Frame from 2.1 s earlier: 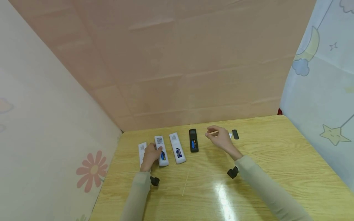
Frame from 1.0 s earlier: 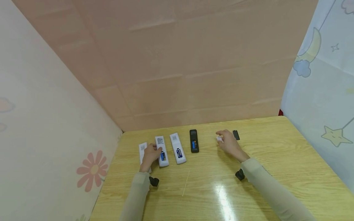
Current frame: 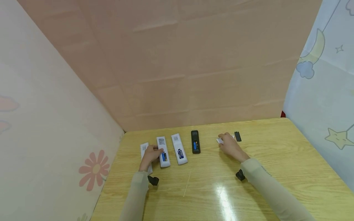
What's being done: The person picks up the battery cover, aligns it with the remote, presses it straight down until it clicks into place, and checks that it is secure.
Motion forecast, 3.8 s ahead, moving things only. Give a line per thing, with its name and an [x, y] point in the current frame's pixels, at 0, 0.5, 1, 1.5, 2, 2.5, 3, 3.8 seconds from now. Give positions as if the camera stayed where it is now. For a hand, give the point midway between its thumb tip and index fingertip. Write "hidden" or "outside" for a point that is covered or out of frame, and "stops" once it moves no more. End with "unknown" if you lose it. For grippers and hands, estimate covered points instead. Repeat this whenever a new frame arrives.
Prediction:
white remote control: [164, 152] [164, 152] [163, 151] [163, 149] [164, 149] [166, 149] [168, 148] [174, 147]
white battery cover: [220, 141] [218, 142] [220, 142] [221, 143] [220, 141] [218, 139] [217, 139] [212, 139]
left hand: [163, 150] [163, 150] [162, 149] [162, 147] [163, 147] [166, 146] [167, 146] [173, 144]
right hand: [223, 141] [221, 143] [222, 142] [224, 139] [223, 137] [222, 135] [220, 134] [216, 135]

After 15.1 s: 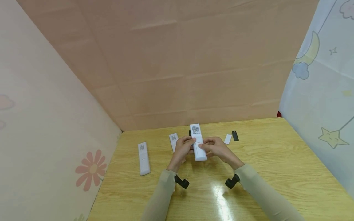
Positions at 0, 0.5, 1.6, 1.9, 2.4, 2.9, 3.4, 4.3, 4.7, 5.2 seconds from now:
white remote control: [198, 142] [195, 143] [187, 143] [183, 145] [176, 146] [174, 146] [171, 147] [165, 151] [165, 152] [164, 154]
white battery cover: [200, 149] [197, 150] [189, 150] [185, 151] [178, 153] [175, 153] [172, 153] [167, 157] [166, 158] [166, 160]
left hand: [198, 139] [195, 139] [186, 138] [180, 139] [174, 142] [171, 142] [168, 143] [162, 148] [162, 150] [161, 152]
right hand: [203, 146] [201, 146] [195, 152] [190, 153] [184, 155] [181, 155] [178, 156] [173, 160] [172, 162] [171, 163]

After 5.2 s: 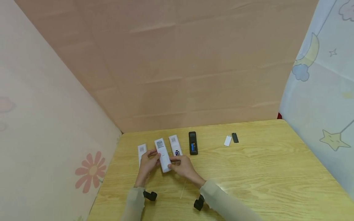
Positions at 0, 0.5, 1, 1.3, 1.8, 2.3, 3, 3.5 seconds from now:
right hand: [170, 165] [169, 165] [169, 166] [168, 166] [167, 167] [167, 167] [171, 162] [183, 155]

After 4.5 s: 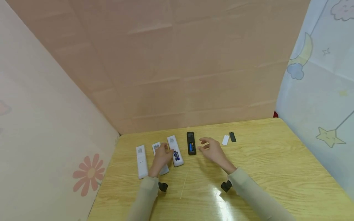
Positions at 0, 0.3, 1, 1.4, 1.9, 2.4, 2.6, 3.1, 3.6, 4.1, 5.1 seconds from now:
left hand: [172, 148] [175, 149] [175, 147] [175, 146] [174, 145] [174, 145] [175, 145] stops
right hand: [202, 145] [207, 141] [218, 136] [224, 135] [229, 137] [229, 139] [230, 140] [229, 141] [229, 139] [229, 136] [225, 134]

